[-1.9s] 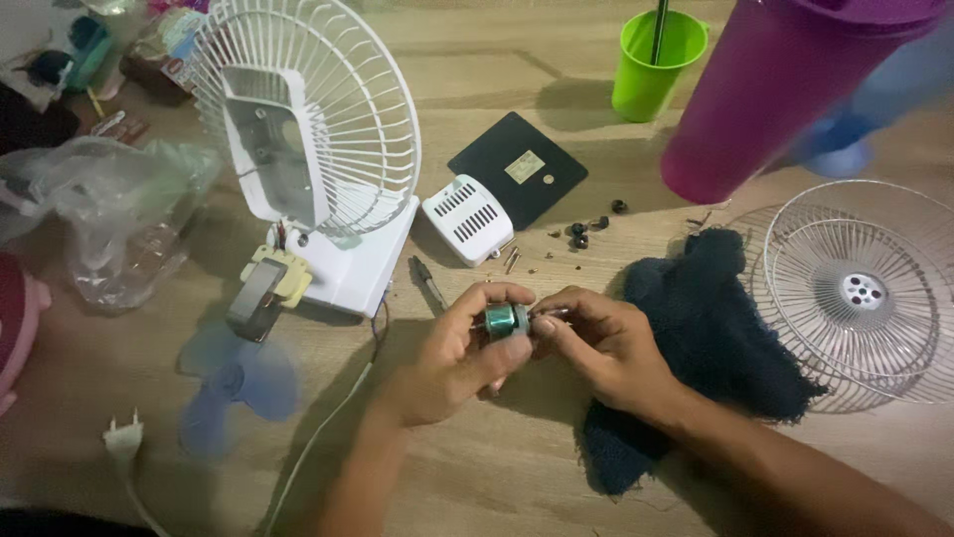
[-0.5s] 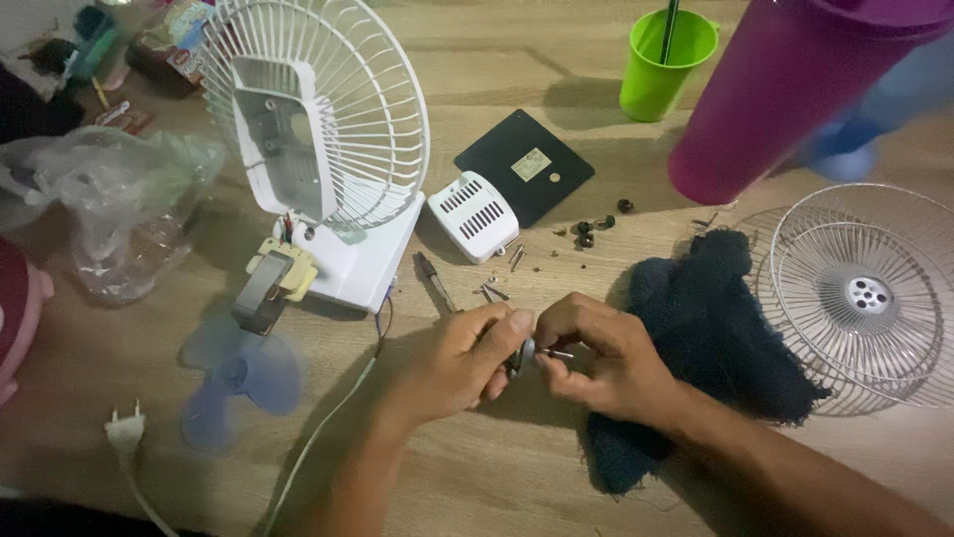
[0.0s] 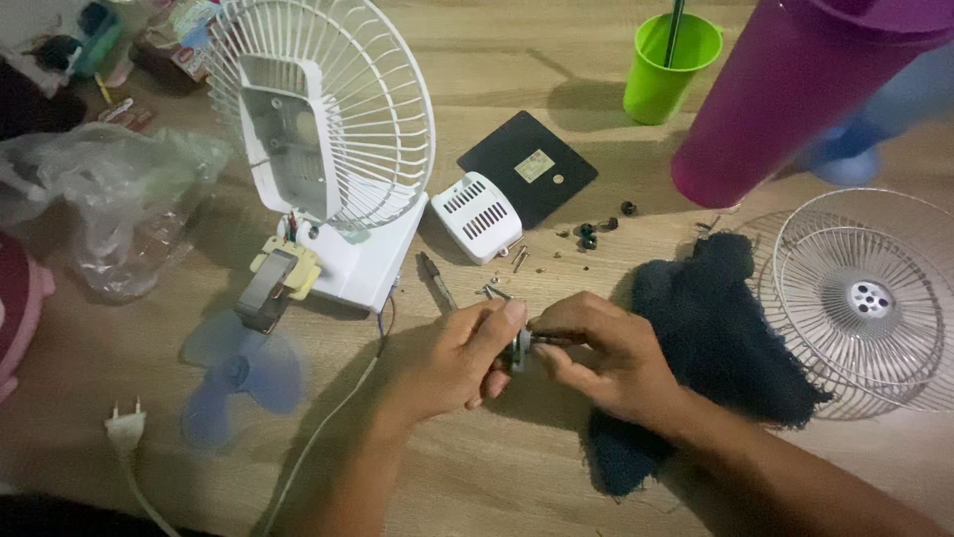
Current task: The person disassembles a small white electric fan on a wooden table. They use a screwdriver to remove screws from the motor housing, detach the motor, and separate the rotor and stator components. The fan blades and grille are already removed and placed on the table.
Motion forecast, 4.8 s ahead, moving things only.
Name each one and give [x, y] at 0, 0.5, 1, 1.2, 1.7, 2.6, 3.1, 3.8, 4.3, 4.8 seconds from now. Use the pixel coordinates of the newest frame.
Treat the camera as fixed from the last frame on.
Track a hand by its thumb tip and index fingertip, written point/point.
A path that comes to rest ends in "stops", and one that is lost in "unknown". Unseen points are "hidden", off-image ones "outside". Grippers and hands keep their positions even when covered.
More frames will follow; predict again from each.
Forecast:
green motor rotor with steel shaft: [508, 342] [505, 345] [501, 347] [506, 347] [504, 348] [491, 341] [495, 343] [483, 341] [478, 337] [476, 330]
gray metal bearing bracket: [522, 345] [516, 345] [514, 348] [520, 348] [516, 351] [512, 335] [515, 333] [503, 331] [496, 329] [493, 321]
left hand: [514, 305]/[514, 350] [510, 303]/[511, 355] [512, 311]/[513, 348] [521, 317]/[515, 354] [517, 316]/[512, 358] [518, 331]/[505, 356] [523, 347]/[511, 357] [511, 347]/[504, 355] [504, 340]/[496, 351] [500, 339]/[492, 349]
right hand: [545, 360]/[542, 328] [536, 359]/[541, 335] [537, 360]/[533, 335] [537, 359]/[537, 336] [537, 361]/[534, 337] [536, 371]/[535, 347] [540, 371]/[537, 348] [537, 369]/[539, 347] [534, 363]/[533, 342] [537, 358]/[534, 339]

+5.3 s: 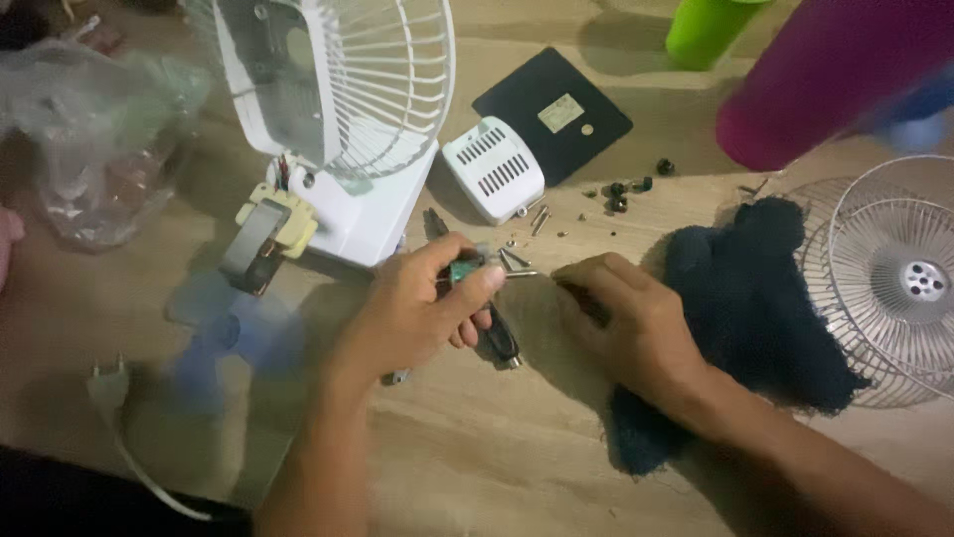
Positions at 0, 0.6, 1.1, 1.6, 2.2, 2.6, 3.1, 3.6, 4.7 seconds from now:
green motor rotor with steel shaft: [465, 273] [467, 271] [483, 275] [516, 306] [518, 293] [514, 289] [525, 294] [511, 288] [511, 281]
gray metal bearing bracket: [484, 261] [485, 261] [503, 278] [529, 305] [537, 297] [532, 292] [548, 301] [565, 297] [570, 283]
left hand: [500, 279]/[491, 291] [495, 271]/[485, 278] [488, 259]/[502, 273] [519, 278]/[521, 314] [520, 292]/[529, 284] [513, 289]/[525, 279] [524, 300]/[531, 278] [509, 295]/[522, 276] [510, 283]/[519, 268]
right hand: [564, 305]/[560, 277] [583, 304]/[566, 273] [590, 276]/[572, 246] [552, 326]/[548, 296] [557, 325]/[556, 297] [557, 317]/[558, 298] [553, 333]/[557, 287] [561, 334]/[564, 290] [571, 305]/[574, 284]

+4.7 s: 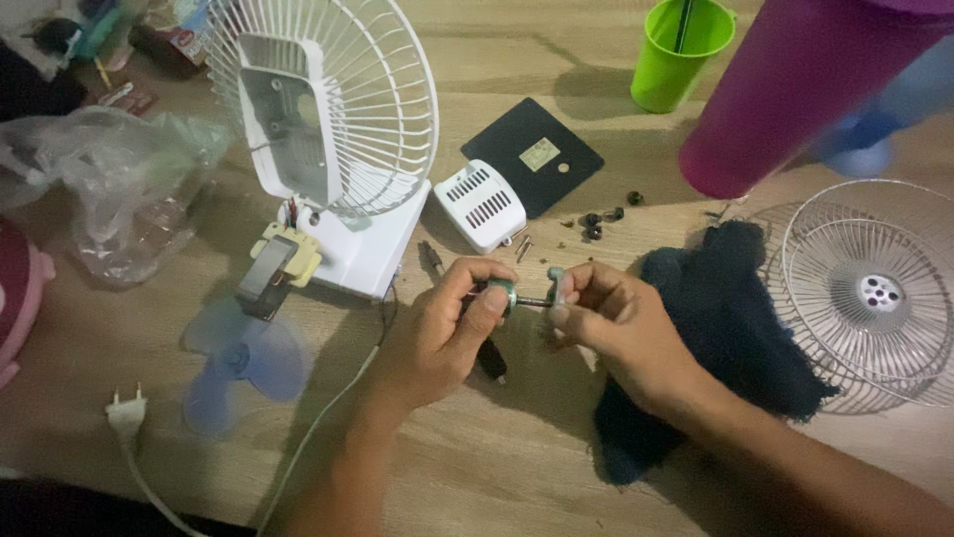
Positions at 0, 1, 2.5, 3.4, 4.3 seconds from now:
green motor rotor with steel shaft: [501, 294] [483, 308] [492, 310] [479, 314] [478, 315]
gray metal bearing bracket: [556, 297] [546, 311] [539, 322] [536, 290] [532, 311]
left hand: [499, 295]/[508, 284] [511, 314]/[509, 305] [509, 318]/[529, 304] [511, 328]/[502, 293] [507, 311]/[510, 319]
right hand: [557, 316]/[560, 299] [548, 332]/[536, 307] [557, 325]/[542, 313] [552, 322]/[540, 298] [546, 338]/[537, 280]

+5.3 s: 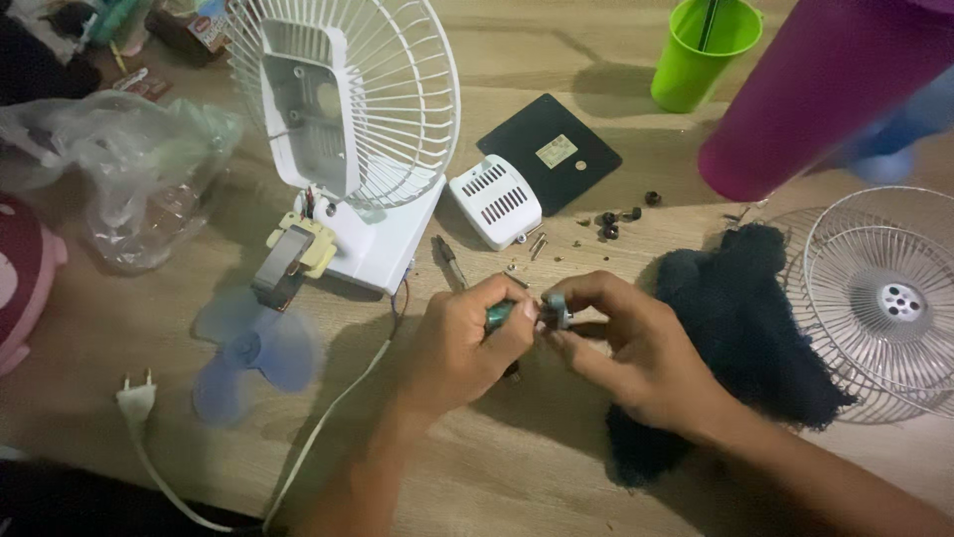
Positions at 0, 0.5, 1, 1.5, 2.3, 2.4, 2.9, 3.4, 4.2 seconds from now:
left hand: [526, 314]/[525, 330] [528, 312]/[523, 297] [526, 313]/[529, 327] [519, 309]/[523, 334] [527, 311]/[527, 323] [529, 310]/[528, 320] [520, 303]/[531, 321] [515, 312]/[526, 323] [519, 313]/[524, 329]
right hand: [561, 346]/[553, 306] [570, 319]/[553, 294] [557, 352]/[553, 317] [556, 357]/[555, 301] [569, 341]/[553, 293] [569, 335]/[552, 288] [561, 343]/[554, 293] stops

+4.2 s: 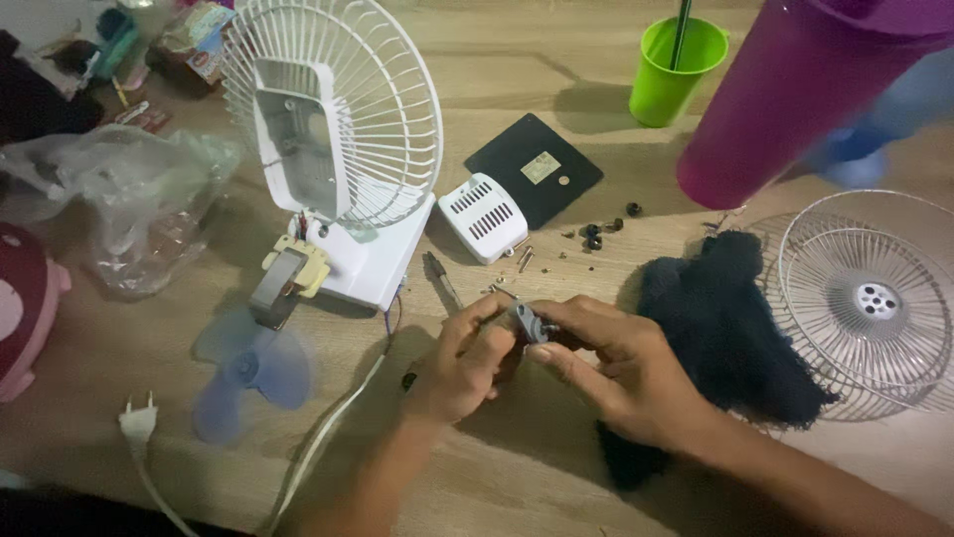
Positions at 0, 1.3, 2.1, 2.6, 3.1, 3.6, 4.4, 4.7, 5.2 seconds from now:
green motor rotor with steel shaft: [504, 325] [496, 323] [488, 336] [490, 332] [499, 333] [505, 335] [492, 337] [492, 337] [498, 317]
left hand: [507, 324]/[514, 340] [517, 322]/[537, 332] [512, 337]/[518, 344] [520, 334]/[520, 345] [513, 325]/[519, 345] [514, 322]/[520, 347] [523, 339]/[517, 334] [519, 336]/[516, 341] [498, 318]/[510, 336]
right hand: [546, 358]/[528, 311] [548, 357]/[545, 315] [546, 378]/[531, 328] [540, 373]/[537, 338] [539, 366]/[542, 328] [543, 369]/[542, 330] [550, 357]/[534, 318] [548, 363]/[537, 315] [552, 348]/[544, 316]

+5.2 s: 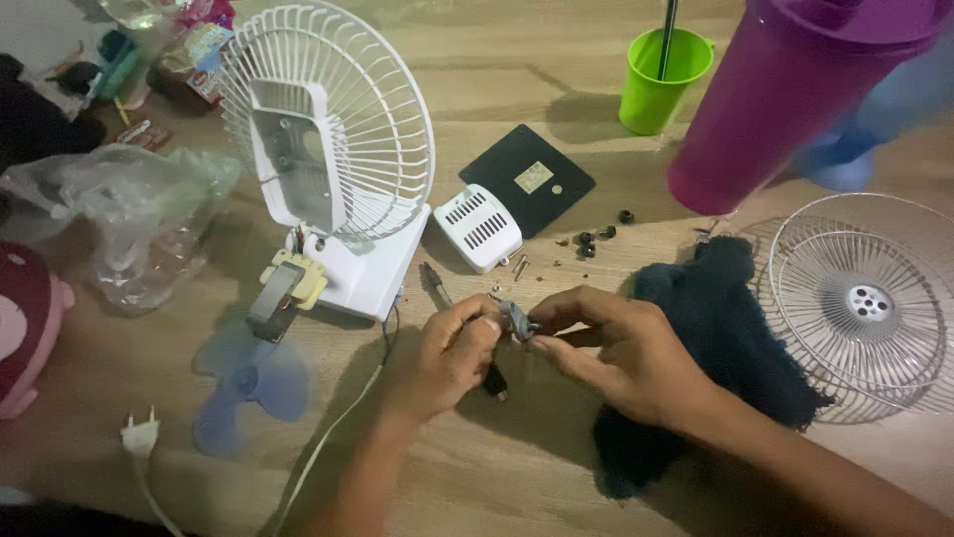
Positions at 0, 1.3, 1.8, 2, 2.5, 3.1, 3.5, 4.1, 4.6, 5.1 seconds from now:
green motor rotor with steel shaft: [489, 322] [488, 341] [493, 337] [492, 337] [507, 336] [478, 332] [493, 335] [490, 360] [496, 356] [485, 353]
gray metal bearing bracket: [516, 321] [503, 338] [509, 330] [508, 328] [523, 331] [534, 308] [532, 320] [538, 347] [539, 350] [541, 340]
left hand: [489, 323]/[502, 341] [490, 301]/[500, 342] [485, 291]/[502, 343] [483, 291]/[501, 337] [501, 308]/[514, 337] [509, 320]/[504, 324] [513, 334]/[508, 331] [516, 359]/[512, 365] [518, 359]/[517, 371] [517, 357]/[514, 355]
right hand: [542, 353]/[535, 321] [529, 373]/[517, 326] [532, 358]/[518, 328] [536, 355]/[518, 324] [528, 360]/[522, 316] [546, 338]/[538, 292] [537, 355]/[528, 316] [542, 378]/[533, 343] [540, 382]/[537, 343] [543, 375]/[538, 340]

